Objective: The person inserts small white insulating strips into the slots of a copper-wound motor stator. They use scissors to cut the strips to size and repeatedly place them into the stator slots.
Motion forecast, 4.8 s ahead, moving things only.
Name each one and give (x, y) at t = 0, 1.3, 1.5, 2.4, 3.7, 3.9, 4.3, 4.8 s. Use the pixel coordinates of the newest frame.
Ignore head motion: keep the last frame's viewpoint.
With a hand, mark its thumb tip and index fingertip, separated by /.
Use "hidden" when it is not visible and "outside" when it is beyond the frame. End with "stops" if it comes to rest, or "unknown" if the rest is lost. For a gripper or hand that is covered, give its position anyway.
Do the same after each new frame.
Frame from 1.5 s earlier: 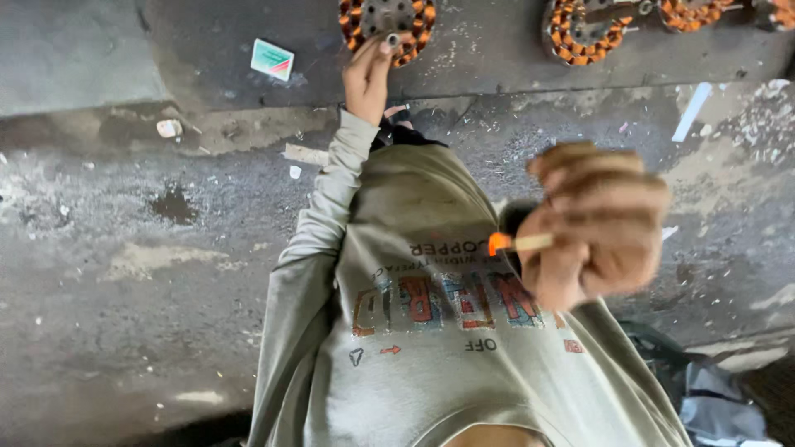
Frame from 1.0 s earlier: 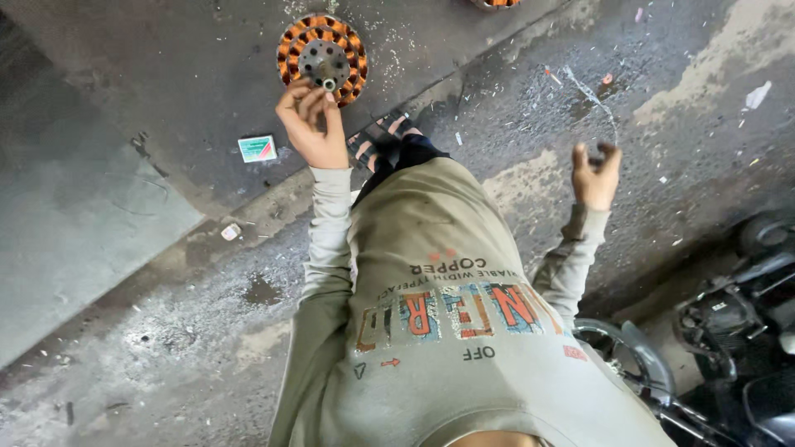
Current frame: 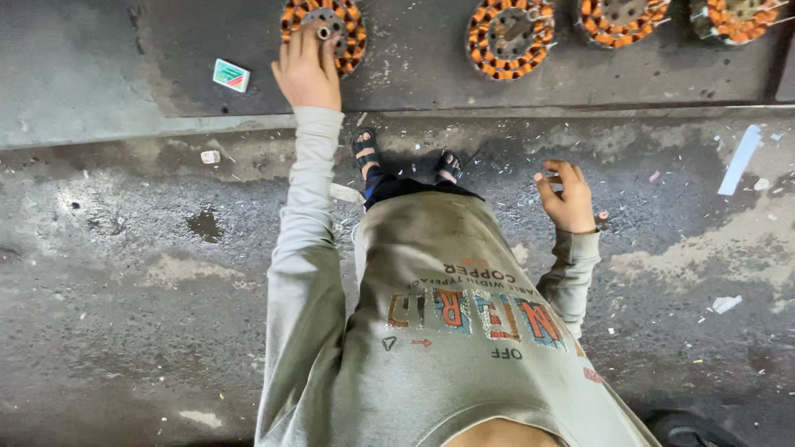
copper-wound motor stator: (323, 31) (624, 135) (658, 125) (777, 76) outside (792, 52) outside outside
left hand: (330, 36)/(314, 23) (621, 130)/(625, 126) (663, 115)/(664, 111) (789, 75)/outside outside outside outside outside
right hand: (538, 176)/(547, 163) (582, 272)/(583, 272) (637, 260)/(640, 258) (783, 221)/(778, 216) outside outside outside outside

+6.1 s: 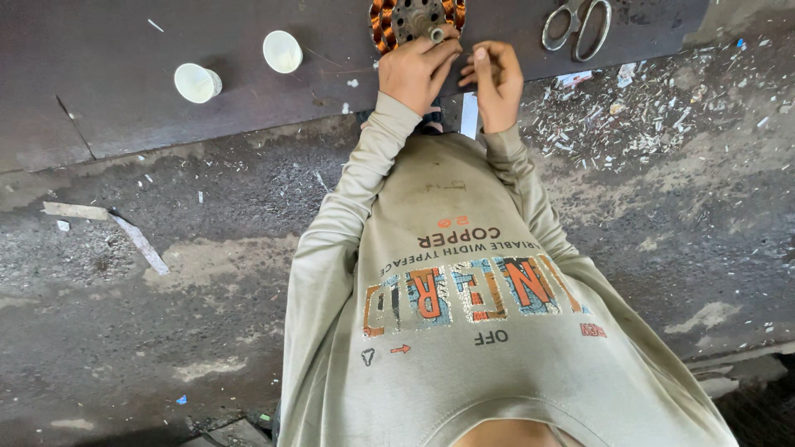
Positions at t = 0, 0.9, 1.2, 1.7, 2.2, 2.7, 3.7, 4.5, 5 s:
copper-wound motor stator: (417, 19) (410, 28) (410, 31) (395, 64) (362, 55) (318, 23) (332, 7) outside outside
left hand: (451, 57)/(455, 47) (450, 55)/(452, 46) (449, 51)/(454, 42) (460, 34)/(460, 20) (456, 40)/(461, 27) (442, 48)/(449, 39) (437, 43)/(440, 33) (409, 45)/(404, 31) (405, 42)/(401, 32)
right hand: (481, 51)/(476, 53) (466, 53)/(471, 54) (469, 52)/(466, 67) (468, 62)/(476, 48) (465, 58)/(470, 51) (428, 58)/(432, 59) (430, 47)/(428, 51) (420, 36)/(420, 38) (412, 33)/(414, 31)

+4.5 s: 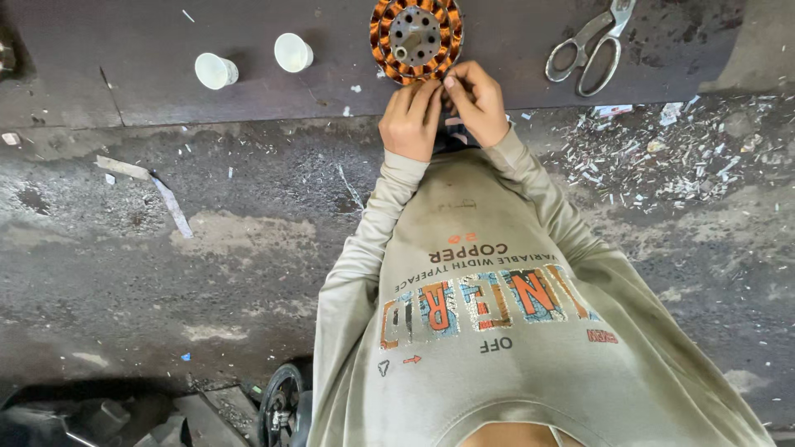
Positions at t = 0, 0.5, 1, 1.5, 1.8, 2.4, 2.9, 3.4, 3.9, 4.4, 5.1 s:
left hand: (437, 93)/(433, 80) (433, 89)/(430, 79) (433, 93)/(429, 75) (453, 103)/(464, 82) (510, 88)/(540, 67) (529, 77)/(541, 67) (522, 85)/(533, 73) (523, 83)/(533, 75) (506, 80)/(506, 68) (514, 70)/(513, 61) (287, 117)/(279, 107)
right hand: (449, 81)/(449, 82) (441, 79)/(443, 77) (440, 82)/(441, 81) (467, 104)/(474, 90) (513, 98)/(523, 86) (528, 84)/(533, 79) (529, 89)/(534, 88) (526, 92)/(529, 90) (511, 83)/(512, 81) (532, 58)/(534, 56) (558, 65)/(570, 53)

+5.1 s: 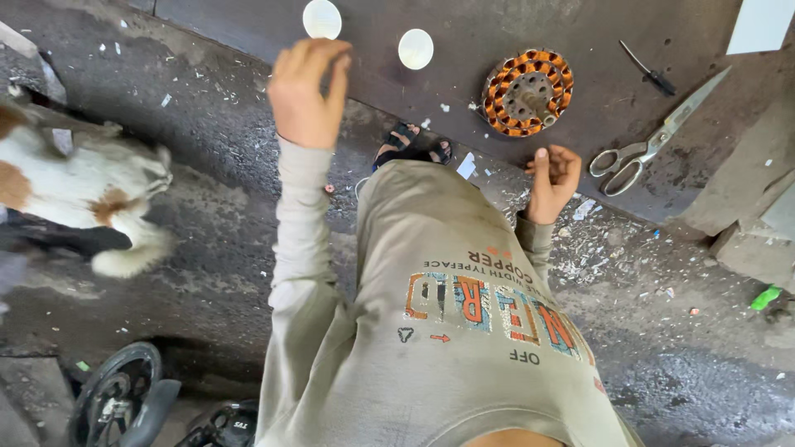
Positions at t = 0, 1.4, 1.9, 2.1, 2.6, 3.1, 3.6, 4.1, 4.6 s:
small white insulating strip: hidden hidden (431, 102) (498, 160) (528, 115) (526, 112) (522, 112) (515, 111) (512, 112)
left hand: (345, 63)/(345, 50) outside (415, 110)/(421, 100) (490, 160)/(494, 144) (516, 106)/(527, 94) (514, 106)/(518, 98) (514, 107)/(518, 99) (509, 104)/(514, 97) (507, 104)/(512, 97)
right hand: (543, 150)/(553, 146) (552, 171)/(556, 170) (511, 173)/(517, 160) (495, 167)/(499, 155) (526, 121)/(531, 117) (527, 118)/(530, 116) (525, 117)/(526, 115) (524, 116)/(515, 120) (519, 117)/(517, 113)

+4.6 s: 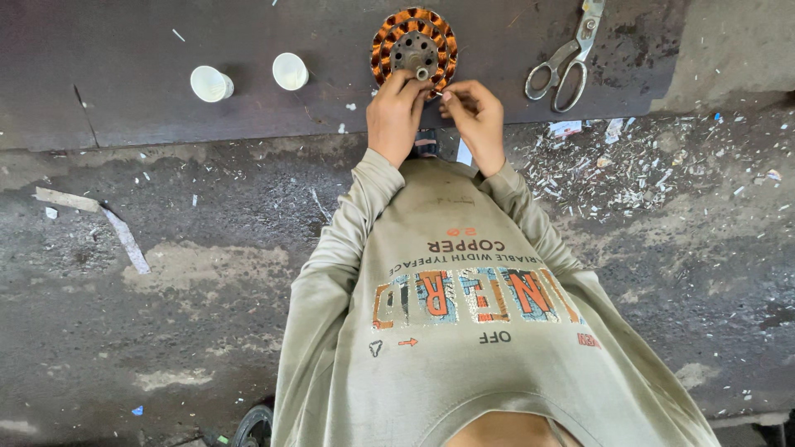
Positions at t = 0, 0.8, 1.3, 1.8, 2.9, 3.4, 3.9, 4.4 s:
small white insulating strip: (440, 94) (441, 89) (440, 90) (433, 86) (428, 110) (427, 89) (414, 87) (382, 67)
left hand: (425, 92)/(425, 84) (425, 92)/(424, 85) (425, 94)/(429, 81) (421, 92)/(422, 82) (418, 109)/(419, 99) (416, 102)/(413, 91) (392, 107)/(384, 97) (361, 85)/(352, 69)
right hand: (448, 95)/(446, 93) (446, 88)/(446, 100) (446, 91)/(443, 95) (439, 84)/(441, 100) (427, 113)/(431, 104) (425, 92)/(433, 100) (402, 90)/(407, 84) (388, 65)/(393, 61)

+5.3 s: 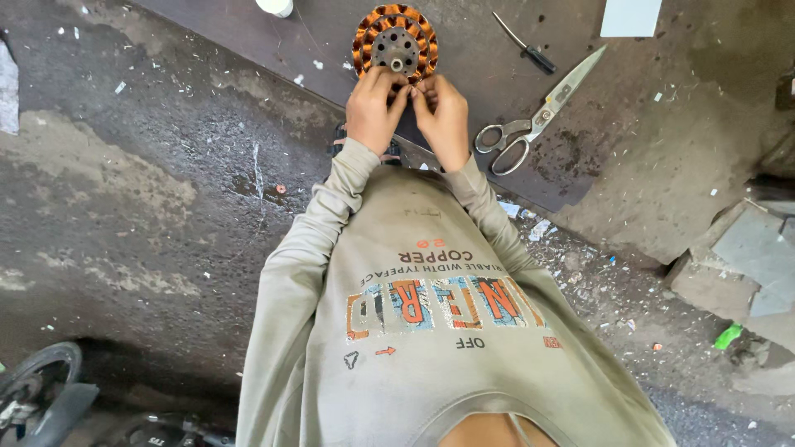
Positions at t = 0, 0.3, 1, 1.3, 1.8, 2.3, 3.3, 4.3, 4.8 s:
copper-wound motor stator: (395, 47) (395, 47) (395, 47) (395, 47) (395, 47) (387, 47) (377, 49) (383, 58) (397, 68)
small white insulating strip: (414, 87) (406, 89) (393, 79) (393, 83) hidden hidden hidden hidden hidden
left hand: (407, 89)/(399, 81) (398, 88)/(390, 81) (384, 86)/(384, 70) (385, 88)/(389, 70) (385, 91)/(392, 78) (395, 92)/(406, 77) (366, 114)/(355, 65) (357, 119)/(368, 77) (374, 121)/(373, 113)
right hand: (415, 90)/(422, 88) (406, 97)/(407, 88) (396, 87)/(397, 86) (395, 88)/(396, 84) (423, 84)/(430, 77) (411, 89)/(424, 71) (391, 83)/(419, 72) (390, 89)/(431, 57) (415, 119)/(421, 121)

